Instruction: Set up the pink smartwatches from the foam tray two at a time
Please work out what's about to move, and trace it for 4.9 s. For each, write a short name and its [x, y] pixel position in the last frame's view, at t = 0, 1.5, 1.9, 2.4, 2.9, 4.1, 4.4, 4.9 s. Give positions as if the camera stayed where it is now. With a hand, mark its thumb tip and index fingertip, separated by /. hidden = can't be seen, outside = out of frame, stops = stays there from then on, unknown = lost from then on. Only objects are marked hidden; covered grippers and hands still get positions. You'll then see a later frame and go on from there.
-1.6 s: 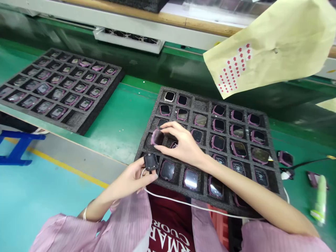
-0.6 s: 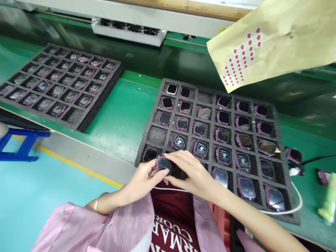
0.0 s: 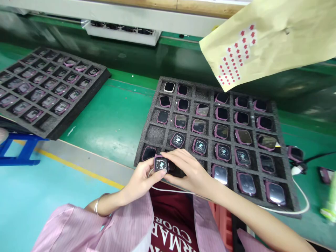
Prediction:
black charging dock with white cable: hidden [154, 168] [132, 169] [141, 165] hidden [156, 194] [146, 175] hidden
pink smartwatch: [161, 165] [161, 142] [155, 136] stops
pink smartwatch: [149, 153] [149, 153] [146, 153] [147, 166] [151, 167] [150, 153] stops
pink smartwatch: [163, 171] [163, 171] hidden hidden hidden hidden [169, 161] [172, 171]
left hand: [167, 170]/[168, 164] [163, 190]/[163, 166] [140, 182]/[142, 171] [149, 179]/[151, 166] [158, 171]/[158, 170] [157, 218]/[159, 201] [151, 193]/[156, 178] [176, 185]/[177, 169]
right hand: [163, 173]/[161, 155] [159, 152]/[159, 140] [146, 156]/[150, 149] [150, 171]/[147, 155] [153, 175]/[150, 160] [148, 162]/[150, 147] [167, 166]/[170, 156] [174, 177]/[171, 161]

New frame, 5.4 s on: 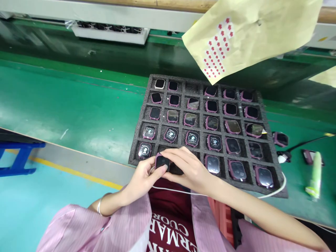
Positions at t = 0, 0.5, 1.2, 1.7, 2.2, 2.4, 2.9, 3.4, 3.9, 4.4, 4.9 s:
black charging dock with white cable: hidden hidden hidden hidden [157, 172] [169, 161] hidden hidden hidden hidden hidden
pink smartwatch: hidden hidden hidden hidden [190, 162] [188, 161] [188, 167] [190, 171] [190, 174] stops
left hand: [168, 165]/[169, 163] [167, 165]/[169, 165] [167, 165]/[168, 166] [166, 170]/[167, 163] [164, 182]/[166, 169] [176, 171]/[177, 167] [193, 172]/[188, 171] [193, 172]/[191, 169] [194, 175]/[187, 178] [193, 176]/[190, 175] [193, 176]/[190, 175]
right hand: [164, 171]/[160, 154] [164, 172]/[161, 154] [163, 172]/[161, 154] [164, 173]/[163, 156] [183, 166]/[184, 157] [186, 168]/[187, 157] [187, 173]/[183, 160] [188, 177]/[188, 162] [187, 184]/[186, 164] stops

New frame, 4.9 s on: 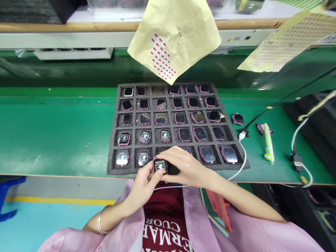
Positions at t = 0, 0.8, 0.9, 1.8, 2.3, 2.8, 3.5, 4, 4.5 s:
black charging dock with white cable: hidden [157, 165] [164, 161] hidden hidden hidden [174, 162] [194, 157] hidden
pink smartwatch: [160, 167] [168, 157] stops
pink smartwatch: [186, 151] [185, 155] [185, 156] [174, 161] [175, 163] [173, 164] [190, 158] hidden hidden
pink smartwatch: [207, 155] [207, 155] [207, 155] [207, 155] [207, 155] [207, 155] [207, 156] [207, 156] [191, 157]
left hand: [164, 168]/[165, 168] [165, 175]/[165, 165] [173, 173]/[171, 165] [183, 165]/[181, 163] [185, 165]/[183, 163] [183, 163]/[180, 162] [186, 174]/[182, 166] [206, 169]/[202, 162] [200, 162]/[197, 158]
right hand: [160, 176]/[156, 159] [187, 160]/[183, 149] [188, 162]/[184, 148] [178, 168]/[174, 153] [178, 169]/[176, 155] [175, 171]/[174, 155] [192, 165]/[190, 150] [213, 162]/[207, 148] [193, 166]/[192, 152]

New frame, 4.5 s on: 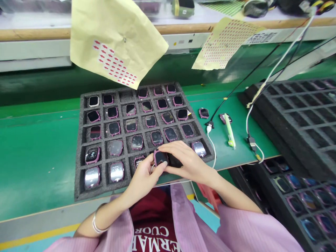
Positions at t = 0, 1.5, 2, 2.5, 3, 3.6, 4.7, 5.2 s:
black charging dock with white cable: hidden hidden [160, 161] [165, 165] [165, 164] hidden hidden [166, 167]
pink smartwatch: [161, 158] [162, 163] [169, 163] [182, 150] stops
pink smartwatch: [198, 148] [198, 148] [198, 148] [201, 150] [203, 151] [164, 164] [164, 166] [201, 149]
left hand: [167, 162]/[167, 158] [167, 165]/[167, 166] [173, 174]/[170, 165] [175, 178]/[170, 171] [177, 180]/[172, 173] unknown
right hand: [162, 168]/[159, 154] [162, 173]/[158, 155] [170, 170]/[168, 153] [201, 156]/[194, 146] [199, 160]/[197, 147] [165, 174]/[161, 157] [163, 176]/[161, 157] [200, 155]/[199, 142]

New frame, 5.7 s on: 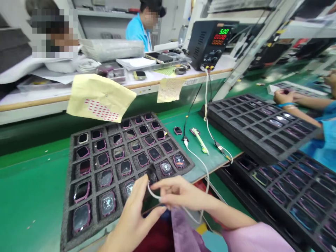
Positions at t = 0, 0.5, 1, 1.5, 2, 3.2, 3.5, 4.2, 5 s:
black charging dock with white cable: [152, 174] [188, 133] [183, 138] stops
pink smartwatch: [82, 218] [78, 211] [81, 200] [73, 203] [94, 185] [104, 191] [104, 192] [103, 192] [100, 192]
pink smartwatch: [108, 203] [108, 203] [106, 189] [110, 178] [114, 171] [117, 180] [118, 180] [117, 179] [114, 179]
left hand: [155, 202]/[146, 174] [93, 204]/[68, 193] [81, 195]/[80, 190] [79, 194]/[84, 193] [104, 180]/[104, 174] [112, 190]/[106, 174] [112, 190]/[107, 174] [112, 190]/[107, 174] [110, 192]/[104, 176]
right hand: [161, 198]/[150, 185] [186, 130]/[186, 131] [105, 187]/[108, 184] [106, 182]/[108, 180] [117, 170]/[111, 160] [122, 180]/[113, 171] stops

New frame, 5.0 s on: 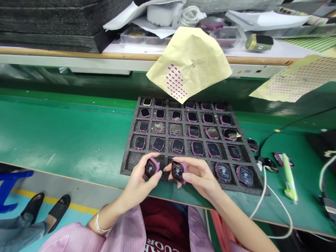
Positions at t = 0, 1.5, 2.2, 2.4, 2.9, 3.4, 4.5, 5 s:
pink smartwatch: [152, 167] [152, 166] [141, 165] [140, 165] [151, 171] [155, 170] [156, 173] hidden
pink smartwatch: [178, 171] [175, 167] [167, 164] [154, 165] [161, 165] stops
pink smartwatch: hidden hidden hidden hidden [175, 168] [182, 167] [184, 174] [184, 174]
left hand: [159, 173]/[157, 154] [162, 174]/[157, 157] [148, 170]/[144, 155] [146, 170]/[143, 154] [159, 173]/[157, 161] [163, 173]/[161, 157] [163, 177]/[166, 161] unknown
right hand: [184, 176]/[174, 159] [181, 170]/[173, 151] [162, 173]/[161, 152] [154, 176]/[152, 157] [172, 169]/[172, 160] [188, 167]/[178, 151] [189, 175]/[179, 160] [188, 176]/[180, 161]

